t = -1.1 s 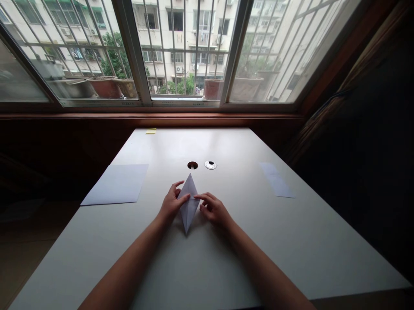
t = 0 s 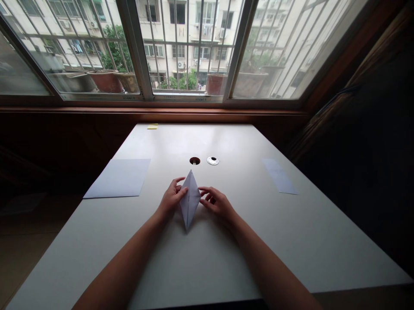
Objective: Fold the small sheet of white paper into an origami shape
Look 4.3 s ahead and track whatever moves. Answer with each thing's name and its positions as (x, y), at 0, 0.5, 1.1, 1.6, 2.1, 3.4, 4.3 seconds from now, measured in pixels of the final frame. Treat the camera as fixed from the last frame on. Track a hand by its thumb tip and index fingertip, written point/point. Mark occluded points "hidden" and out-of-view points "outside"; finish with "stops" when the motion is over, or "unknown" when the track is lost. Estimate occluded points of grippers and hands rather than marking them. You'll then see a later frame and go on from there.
folded white origami paper: (190, 198) (191, 199) (190, 205) (195, 198) (198, 195) (205, 191) (206, 192)
left hand: (188, 187)/(186, 179) (189, 189)/(187, 180) (191, 194)/(191, 183) (191, 200)/(194, 201) (196, 209)/(198, 205) (194, 204)/(194, 206) (194, 203)/(196, 204)
right hand: (202, 201)/(199, 190) (202, 203)/(197, 196) (199, 212)/(192, 212) (204, 206)/(197, 206) (206, 203)/(200, 203) (208, 198)/(207, 199) (208, 198)/(207, 200)

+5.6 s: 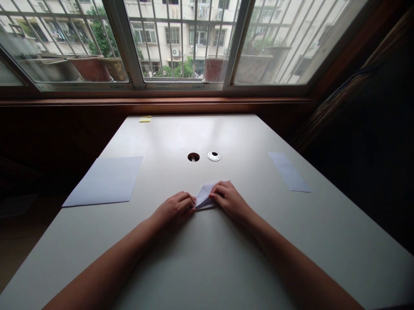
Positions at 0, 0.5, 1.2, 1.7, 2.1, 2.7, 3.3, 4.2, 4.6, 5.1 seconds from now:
left hand: (194, 210)/(196, 210) (193, 210)/(199, 210) (193, 206)/(193, 207) (193, 209)/(195, 211) (195, 213)/(196, 208) (195, 219)/(199, 221) (195, 218)/(199, 221) (193, 206)/(194, 210) (193, 206)/(194, 209) (192, 209)/(206, 202)
right hand: (211, 194)/(212, 198) (210, 203)/(209, 203) (208, 199)/(208, 202) (209, 199)/(211, 200) (205, 208)/(204, 207) (206, 207)/(207, 207) (205, 205)/(207, 206) (210, 203)/(209, 203) (211, 194)/(214, 197) (210, 194)/(215, 197)

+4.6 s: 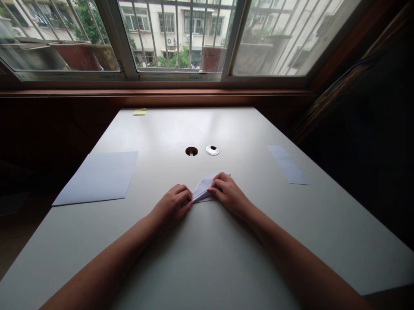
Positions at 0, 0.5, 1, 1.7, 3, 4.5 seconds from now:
left hand: (192, 201)/(192, 204) (190, 204)/(205, 197) (192, 205)/(203, 200) (200, 222)/(212, 215) (198, 223)/(210, 219) (194, 202)/(194, 205)
right hand: (209, 188)/(213, 192) (209, 188)/(213, 191) (210, 186)/(215, 189) (213, 186)/(215, 186) (212, 201)/(214, 200) (205, 200)/(205, 199)

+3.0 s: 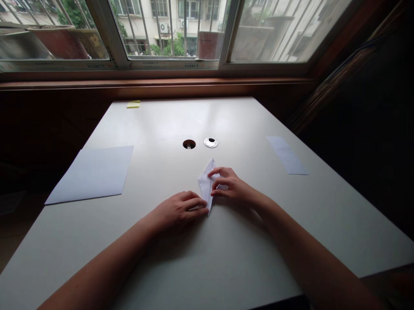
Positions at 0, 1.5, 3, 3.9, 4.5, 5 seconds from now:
left hand: (197, 217)/(210, 213) (193, 197)/(194, 199) (189, 191)/(186, 195) (187, 196)/(199, 189) (191, 198)/(201, 191) (191, 198)/(199, 194)
right hand: (212, 194)/(213, 193) (204, 193)/(204, 193) (202, 189)/(204, 191) (206, 187)/(207, 188) (206, 184)/(210, 187) (209, 182)/(212, 184)

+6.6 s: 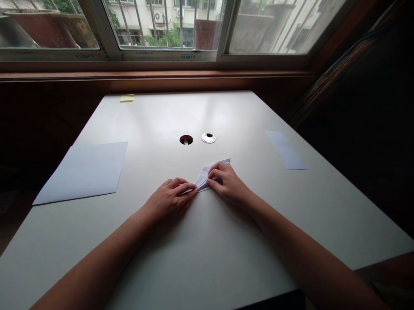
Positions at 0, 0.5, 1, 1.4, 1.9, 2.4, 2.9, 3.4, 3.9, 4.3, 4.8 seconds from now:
folded white origami paper: (208, 176) (209, 175) (208, 176) (209, 174) (207, 174) (209, 174) (209, 175) (201, 174) (200, 175) (200, 175) (204, 177)
left hand: (191, 200)/(201, 191) (191, 200)/(201, 191) (195, 204)/(203, 188) (197, 208)/(206, 194) (200, 213)/(207, 196) (202, 214)/(208, 198) (204, 214)/(210, 195) (204, 213)/(208, 194) (203, 213)/(208, 196) (203, 212)/(209, 197) (197, 208)/(203, 203)
right hand: (209, 181)/(210, 183) (208, 180)/(210, 180) (210, 177)/(211, 171) (213, 174)/(214, 172) (211, 172)/(214, 170) (213, 170)/(216, 171) (214, 170)/(216, 170) (206, 179)/(207, 166) (206, 176)/(207, 165) (205, 175)/(203, 170) (206, 176)/(210, 176)

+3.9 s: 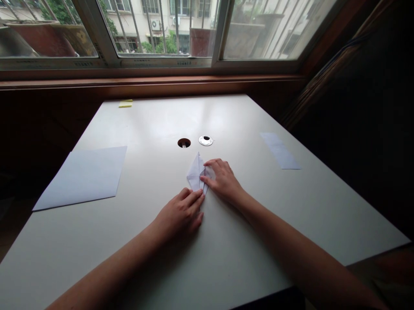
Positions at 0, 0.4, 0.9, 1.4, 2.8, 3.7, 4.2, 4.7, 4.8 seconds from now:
left hand: (202, 214)/(207, 197) (202, 213)/(207, 198) (196, 209)/(201, 204) (198, 212)/(202, 203) (199, 210)/(206, 190) (196, 205)/(204, 191) (193, 200)/(201, 189) (188, 193)/(193, 189) (187, 193)/(192, 190)
right hand: (204, 177)/(205, 167) (203, 177)/(201, 172) (204, 178)/(208, 177) (204, 177)/(209, 175) (206, 179)/(209, 180) (209, 181)/(213, 182) (215, 174)/(215, 173) (205, 186)/(198, 184) (205, 186)/(197, 184)

